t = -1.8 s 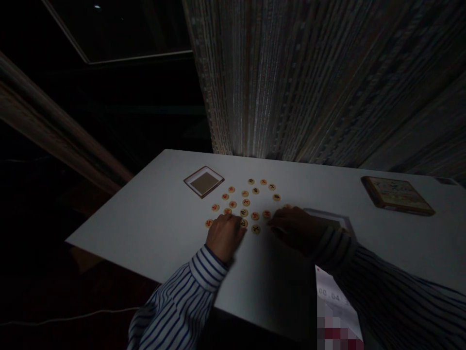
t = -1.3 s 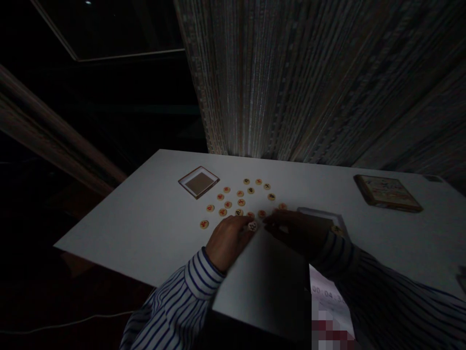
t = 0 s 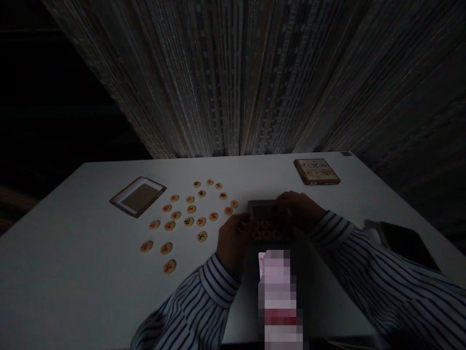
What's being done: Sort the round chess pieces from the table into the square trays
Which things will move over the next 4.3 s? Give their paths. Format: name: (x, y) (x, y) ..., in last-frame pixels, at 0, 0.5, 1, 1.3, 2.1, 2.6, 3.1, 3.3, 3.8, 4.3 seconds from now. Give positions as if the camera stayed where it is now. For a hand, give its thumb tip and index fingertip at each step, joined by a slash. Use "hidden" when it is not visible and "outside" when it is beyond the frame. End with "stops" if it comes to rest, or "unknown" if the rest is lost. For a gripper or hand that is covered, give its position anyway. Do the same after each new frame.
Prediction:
round wooden chess piece, black character: (189, 222) (189, 222) (189, 222) (189, 222) (190, 221) (237, 221) (257, 215) (261, 211) hidden hidden
left hand: (249, 223)/(250, 215) (248, 222)/(250, 217) (248, 224)/(250, 218) (248, 224)/(250, 218) (190, 224)/(190, 223) (237, 232)/(237, 221) (256, 224)/(255, 216) (259, 220)/(261, 212) (250, 214)/(252, 208) (248, 218)/(249, 213)
right hand: (276, 215)/(272, 211) (274, 215)/(271, 212) (274, 216)/(273, 217) (273, 217)/(273, 217) (244, 214)/(239, 212) (247, 224)/(244, 224) (266, 223)/(262, 215) (268, 220)/(261, 211) (265, 215)/(261, 210) (263, 216)/(263, 215)

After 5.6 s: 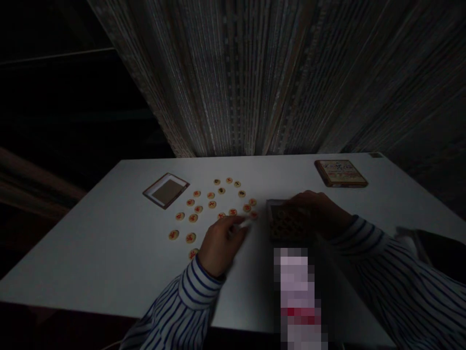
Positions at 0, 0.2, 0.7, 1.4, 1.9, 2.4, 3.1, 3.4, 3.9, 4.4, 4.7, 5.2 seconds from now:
round wooden chess piece, black character: (242, 193) (242, 193) (242, 193) (242, 193) (243, 193) (265, 200) hidden hidden hidden hidden hidden hidden
left hand: (245, 228)/(245, 220) (236, 234)/(237, 224) (206, 223)/(207, 213) (211, 200)/(215, 196) (231, 192)/(232, 192) (261, 201)/(263, 201) (262, 222)/(261, 216) (262, 223)/(261, 217) (261, 223)/(260, 217) (257, 224)/(257, 216) (220, 191)/(219, 188) (223, 191)/(223, 190)
right hand: (291, 212)/(281, 208) (289, 212)/(281, 211) (279, 203)/(272, 200) (247, 198)/(247, 193) (243, 197)/(238, 189) (265, 209)/(260, 199) (276, 213)/(276, 215) (275, 215)/(273, 214) (276, 216)/(273, 216) (277, 212)/(274, 211) (249, 199)/(244, 195) (246, 194)/(241, 190)

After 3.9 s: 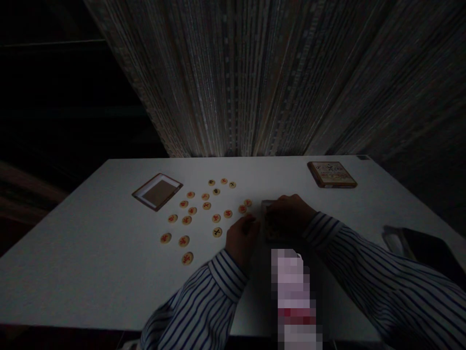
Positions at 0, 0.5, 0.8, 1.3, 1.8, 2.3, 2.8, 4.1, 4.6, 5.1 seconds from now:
round wooden chess piece, black character: (216, 192) (216, 192) (216, 192) (217, 190) (252, 195) (269, 199) hidden hidden hidden hidden
left hand: (257, 223)/(256, 218) (253, 225)/(253, 217) (215, 192)/(214, 188) (218, 192)/(218, 191) (258, 202)/(257, 193) (267, 201)/(269, 197) (259, 205)/(259, 199) (259, 216)/(261, 211) (257, 218)/(260, 211) (233, 223)/(237, 217)
right hand: (271, 216)/(268, 217) (272, 213)/(269, 212) (245, 199)/(240, 196) (241, 194)/(236, 190) (259, 195)/(255, 193) (275, 205)/(266, 198) (273, 207)/(271, 205) (270, 208)/(269, 209) (270, 211)/(267, 208) (278, 193)/(272, 193)

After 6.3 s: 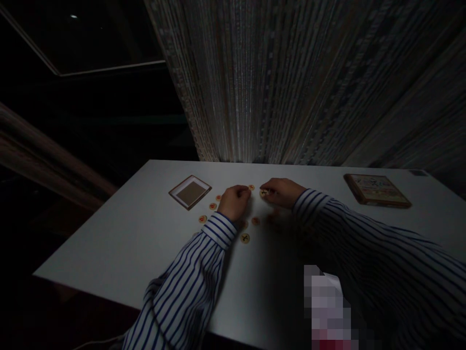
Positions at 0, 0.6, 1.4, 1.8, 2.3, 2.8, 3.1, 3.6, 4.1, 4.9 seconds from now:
round wooden chess piece, black character: (264, 193) (310, 215) hidden hidden hidden hidden hidden hidden hidden hidden
round wooden chess piece, black character: (245, 238) (245, 238) (245, 238) (245, 238) (245, 238) (245, 238) (245, 238) (251, 239) (297, 250) (327, 221)
left hand: (249, 192)/(251, 191) (308, 219)/(315, 219) (296, 223)/(295, 222) (295, 226)/(295, 226) (295, 225)/(296, 227) (294, 226)/(296, 227) (283, 238)/(283, 232) (252, 242)/(251, 236) (309, 254)/(307, 245) (303, 229)/(302, 226)
right hand: (265, 197)/(260, 192) (313, 226)/(306, 210) (313, 222)/(308, 218) (314, 223)/(309, 222) (313, 224)/(308, 223) (317, 225)/(307, 222) (315, 226)/(306, 221) (288, 237)/(282, 238) (314, 247)/(305, 246) (329, 225)/(322, 222)

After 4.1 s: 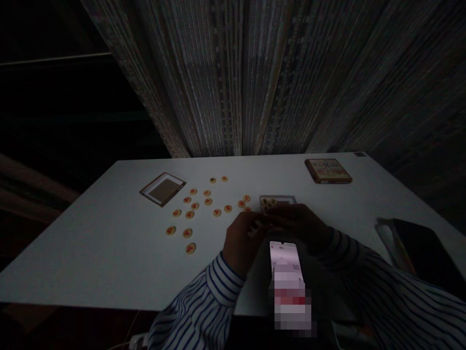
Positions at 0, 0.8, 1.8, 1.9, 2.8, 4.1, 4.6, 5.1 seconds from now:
round wooden chess piece, black character: (257, 225) (287, 199) hidden hidden hidden hidden hidden hidden
round wooden chess piece, black character: (213, 180) (213, 180) (213, 180) (213, 180) (213, 180) (256, 190) (287, 202) (298, 199)
left hand: (265, 226)/(264, 219) (264, 207)/(264, 206) (258, 210)/(259, 210) (258, 210)/(260, 211) (258, 213)/(258, 211) (256, 193)/(258, 185) (286, 210)/(287, 202) (263, 208)/(265, 204)
right hand: (266, 218)/(262, 220) (287, 202)/(283, 201) (287, 205)/(285, 205) (287, 204)/(284, 206) (289, 205)/(281, 200) (267, 189)/(264, 189) (295, 210)/(286, 201) (298, 204)/(290, 197)

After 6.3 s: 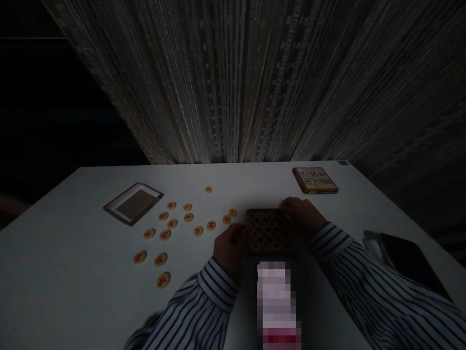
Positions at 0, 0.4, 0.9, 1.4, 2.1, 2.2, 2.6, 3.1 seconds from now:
round wooden chess piece, red character: (163, 280) (163, 280) (163, 280) (163, 280) (189, 284) (208, 273) (256, 255) hidden
left hand: (245, 231)/(247, 230) (246, 231)/(248, 229) (257, 262)/(267, 252) (188, 289)/(187, 275) (198, 281)/(203, 265) (216, 277)/(216, 257) (256, 260)/(255, 252) (265, 239)/(267, 236)
right hand: (280, 216)/(277, 214) (274, 218)/(269, 215) (288, 229)/(280, 223) (251, 249)/(244, 241) (213, 269)/(210, 264) (220, 269)/(219, 266) (265, 261)/(256, 247) (289, 248)/(280, 239)

